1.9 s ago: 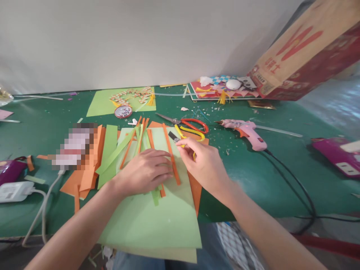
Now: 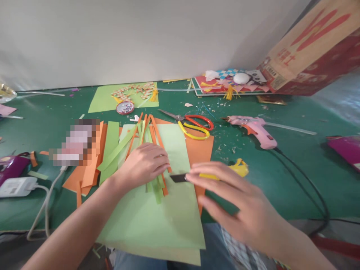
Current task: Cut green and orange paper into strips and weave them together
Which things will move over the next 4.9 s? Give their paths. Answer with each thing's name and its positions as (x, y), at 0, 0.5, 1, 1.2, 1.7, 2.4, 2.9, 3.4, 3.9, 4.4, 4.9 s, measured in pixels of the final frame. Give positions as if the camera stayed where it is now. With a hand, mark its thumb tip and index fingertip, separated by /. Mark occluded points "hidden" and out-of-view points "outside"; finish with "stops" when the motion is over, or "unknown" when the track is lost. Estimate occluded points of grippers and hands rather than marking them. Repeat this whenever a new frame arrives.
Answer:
yellow utility knife: (209, 175) (209, 175) (209, 175) (209, 175) (208, 175) (208, 185) (206, 183) (202, 177) (200, 170) (200, 168) (194, 164)
left hand: (170, 164)/(166, 165) (170, 164)/(167, 165) (170, 163)/(166, 165) (170, 163)/(166, 165) (170, 163)/(166, 165) (170, 164)/(165, 166) (170, 164)/(165, 167) (173, 167)/(165, 166) (174, 164)/(166, 155) (176, 167)/(163, 156) (176, 167)/(163, 156)

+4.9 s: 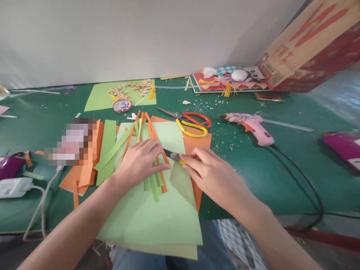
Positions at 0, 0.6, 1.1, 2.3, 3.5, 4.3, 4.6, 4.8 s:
yellow utility knife: (191, 162) (195, 174) (191, 163) (188, 159) (187, 158) (187, 158) (186, 157) (185, 155)
long orange paper strip: (158, 141) (163, 152) (164, 153) (166, 160) (170, 168) (173, 178) stops
left hand: (173, 166)/(160, 155) (175, 168)/(162, 153) (175, 167)/(161, 153) (173, 167)/(162, 152) (173, 169)/(165, 149) stops
right hand: (188, 163)/(180, 156) (193, 176)/(185, 168) (186, 165)/(180, 157) (183, 161)/(179, 153) (183, 159)/(179, 152) (184, 158)/(178, 152) (184, 155)/(178, 150) (183, 154)/(177, 147)

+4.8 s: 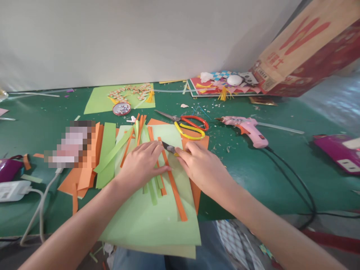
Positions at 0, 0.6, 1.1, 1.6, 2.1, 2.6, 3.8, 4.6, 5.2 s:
yellow utility knife: (184, 157) (184, 149) (188, 150) stops
orange paper strip: hidden hidden hidden hidden (161, 128) (159, 127) (155, 138) (158, 132) (159, 128)
left hand: (166, 165)/(164, 150) (170, 167)/(162, 153) (165, 160)/(162, 151) (167, 158)/(165, 152) (163, 134)/(165, 146) (163, 130)/(167, 141) (164, 131)/(161, 137) (164, 137)/(159, 142) (161, 134)/(153, 138)
right hand: (182, 156)/(176, 150) (179, 147)/(175, 141) (180, 221)/(171, 194) (180, 174)/(178, 183) (178, 73)/(182, 91) (157, 118)/(156, 126) (150, 128)/(160, 136) (152, 128)/(162, 137) (157, 124)/(160, 130)

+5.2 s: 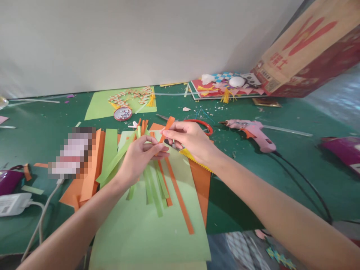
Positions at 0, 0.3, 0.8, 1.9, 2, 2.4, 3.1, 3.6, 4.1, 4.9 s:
left hand: (165, 142)/(158, 146) (166, 142)/(155, 145) (169, 142)/(161, 146) (172, 145)/(168, 148) stops
right hand: (161, 131)/(164, 137) (157, 135)/(167, 143) (159, 137)/(165, 144) (159, 139)/(169, 143) (159, 140)/(170, 143) (157, 140)/(169, 145) (160, 140)/(169, 142) stops

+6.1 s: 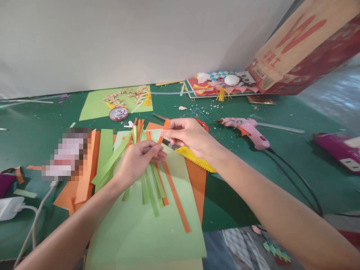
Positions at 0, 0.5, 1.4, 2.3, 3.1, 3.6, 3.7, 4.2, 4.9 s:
orange paper strip: (161, 139) (161, 139) (158, 147) (156, 151) (158, 150) (161, 140) stops
right hand: (157, 133)/(169, 136) (158, 131)/(171, 134) (154, 137)/(167, 140) (156, 134)/(165, 138) (158, 128)/(169, 135) (161, 119)/(171, 127) (157, 127)/(168, 133) (155, 137)/(168, 142) (154, 139)/(167, 144)

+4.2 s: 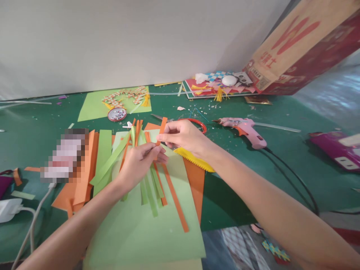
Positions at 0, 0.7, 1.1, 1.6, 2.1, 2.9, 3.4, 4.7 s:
long orange paper strip: (173, 189) (173, 189) (173, 189) (173, 189) (173, 189) (171, 187) (160, 174) (161, 179)
orange paper strip: (159, 140) (159, 140) (162, 134) (164, 145) (158, 142) (151, 153) (155, 154) (157, 146)
left hand: (166, 144)/(165, 154) (164, 144)/(166, 153) (162, 145)/(166, 155) (149, 133)/(150, 137) (159, 148)/(156, 140) (151, 141)/(149, 139) (153, 153)/(155, 157) (158, 145)/(156, 158)
right hand: (153, 138)/(166, 142) (152, 140)/(165, 145) (159, 126)/(171, 132) (158, 146)/(168, 147) (153, 142)/(162, 146) (158, 146)/(158, 150) (161, 135)/(162, 132) (150, 139)/(160, 144)

